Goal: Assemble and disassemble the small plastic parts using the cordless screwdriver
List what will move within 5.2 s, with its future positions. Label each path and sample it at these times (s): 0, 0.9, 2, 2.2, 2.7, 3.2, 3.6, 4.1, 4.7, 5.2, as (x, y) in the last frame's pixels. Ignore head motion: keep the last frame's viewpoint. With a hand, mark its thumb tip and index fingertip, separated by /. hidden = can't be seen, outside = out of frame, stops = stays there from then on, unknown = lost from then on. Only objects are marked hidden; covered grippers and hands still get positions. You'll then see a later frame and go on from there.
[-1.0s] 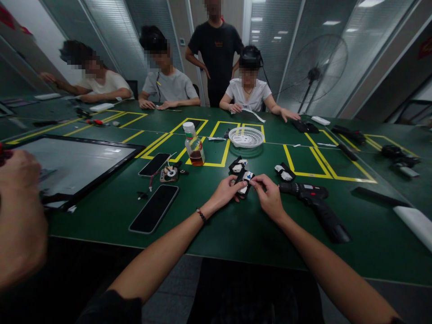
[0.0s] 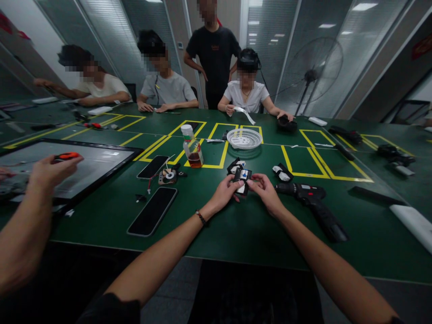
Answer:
black cordless screwdriver: (313, 198) (313, 198) (313, 198) (307, 195) (315, 203) (317, 204) (314, 202) (323, 201) (325, 161) (297, 181)
black and white plastic module: (242, 181) (245, 184) (247, 179) (254, 173) (263, 170) stops
black and white plastic module: (236, 166) (236, 166) (236, 166) (236, 166) (236, 166) (236, 166) (239, 166) (238, 168) (225, 171) (226, 170)
left hand: (243, 182)/(243, 180) (244, 182)/(246, 183) (252, 180)/(249, 181) (261, 174)/(250, 177) (274, 171)/(260, 170) (262, 157)/(252, 154) (243, 167)/(233, 171) (240, 165)/(238, 169) (226, 168)/(225, 172) (229, 170)/(227, 168)
right hand: (251, 182)/(252, 176) (250, 184)/(248, 178) (264, 189)/(264, 177) (302, 197)/(303, 184) (322, 211)/(323, 197) (319, 211)/(328, 202) (318, 212)/(324, 211) (325, 217)/(331, 210) (323, 169)/(302, 163) (290, 187)/(283, 182)

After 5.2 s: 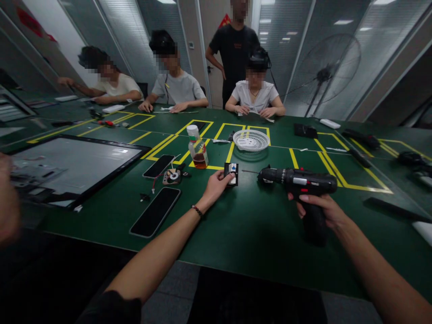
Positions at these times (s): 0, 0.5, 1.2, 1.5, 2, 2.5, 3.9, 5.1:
black cordless screwdriver: (307, 190) (306, 199) stops
black and white plastic module: (232, 174) (236, 177) stops
left hand: (234, 174)/(232, 172) (238, 178)/(231, 170) (238, 178)/(231, 170) (239, 179)/(231, 169) (240, 183)/(229, 169) stops
right hand: (300, 198)/(293, 191) (299, 204)/(292, 201) (299, 204)/(291, 197) (298, 204)/(291, 200) (298, 203)/(289, 200) (298, 204)/(292, 201) (298, 204)/(290, 200) (295, 206)/(289, 209)

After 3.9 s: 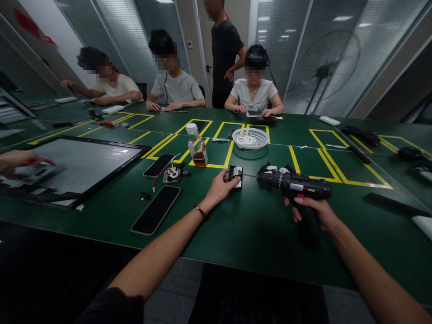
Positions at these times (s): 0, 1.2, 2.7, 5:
black cordless screwdriver: (304, 193) (303, 195) (337, 221) (339, 213)
black and white plastic module: (236, 176) (233, 175) (245, 184) (238, 173)
left hand: (239, 177)/(235, 170) (238, 180)/(229, 165) (250, 190)/(245, 173) (239, 180)/(233, 169)
right hand: (297, 199)/(289, 195) (293, 201)/(288, 204) (331, 225)/(321, 230) unknown

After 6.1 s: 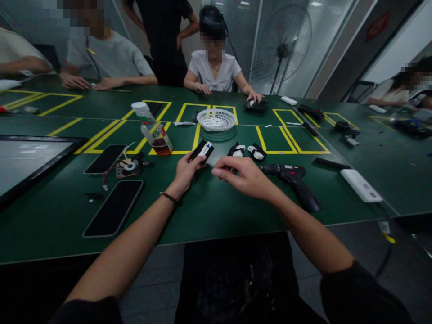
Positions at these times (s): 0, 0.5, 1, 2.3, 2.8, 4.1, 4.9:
black and white plastic module: (202, 153) (203, 152) (206, 154) (212, 158) (213, 159) (213, 161) (216, 162)
small black plastic clip: (220, 177) (221, 176) (220, 176) (222, 165) (220, 157) (217, 159) hidden
left hand: (205, 158)/(202, 152) (203, 159)/(203, 154) (207, 160)/(207, 153) (216, 168)/(212, 152) (219, 170)/(213, 152) (220, 170)/(216, 155) (218, 164)/(221, 157)
right hand: (216, 173)/(214, 178) (224, 177)/(223, 175) (224, 178)/(224, 179) (224, 165)/(222, 156) (228, 161)/(220, 151) (227, 167)/(216, 159) (228, 167)/(216, 159)

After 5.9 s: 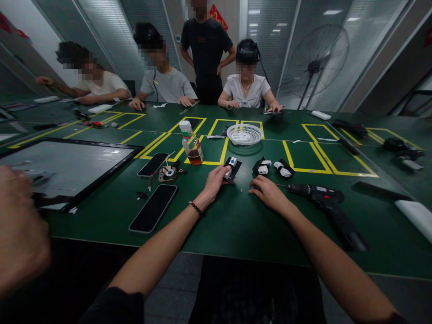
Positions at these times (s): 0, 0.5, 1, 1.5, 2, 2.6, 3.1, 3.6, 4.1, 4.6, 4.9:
black and white plastic module: (232, 168) (236, 173) (242, 176) (241, 176) (240, 175) (241, 175) (240, 174) (234, 171) (235, 172) (238, 176) (240, 177)
left hand: (230, 167)/(233, 168) (236, 173)/(236, 167) (243, 177)/(242, 169) (244, 178)/(243, 170) (243, 179)/(239, 167) (243, 179)/(240, 167) (244, 181)/(240, 166) (235, 171)/(234, 165) (233, 170)/(236, 171) (237, 172)/(240, 174) (238, 174)/(240, 176)
right hand: (251, 190)/(250, 187) (252, 185)/(251, 187) (251, 176)/(249, 175) (250, 178)/(248, 178) (248, 179)/(249, 177) (249, 179)/(250, 178) (249, 180)/(249, 178) (248, 180)/(248, 177) (246, 187)/(243, 188) (252, 182)/(242, 172) (251, 184)/(240, 173)

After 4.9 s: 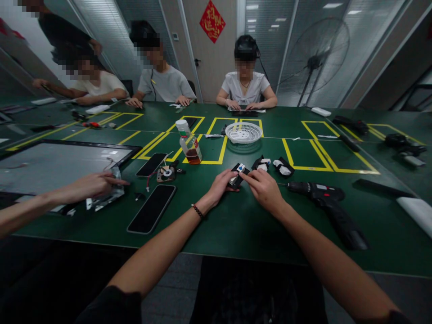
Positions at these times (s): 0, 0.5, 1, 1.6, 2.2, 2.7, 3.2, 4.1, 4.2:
left hand: (236, 173)/(239, 175) (238, 175)/(237, 167) (242, 180)/(239, 167) (244, 182)/(242, 170) stops
right hand: (249, 183)/(238, 172) (251, 178)/(246, 176) (251, 178)/(246, 172) (250, 179)/(244, 178) (249, 180)/(245, 178) (248, 181)/(245, 180) (247, 180)/(255, 172) (246, 179)/(251, 171) (246, 180)/(250, 171)

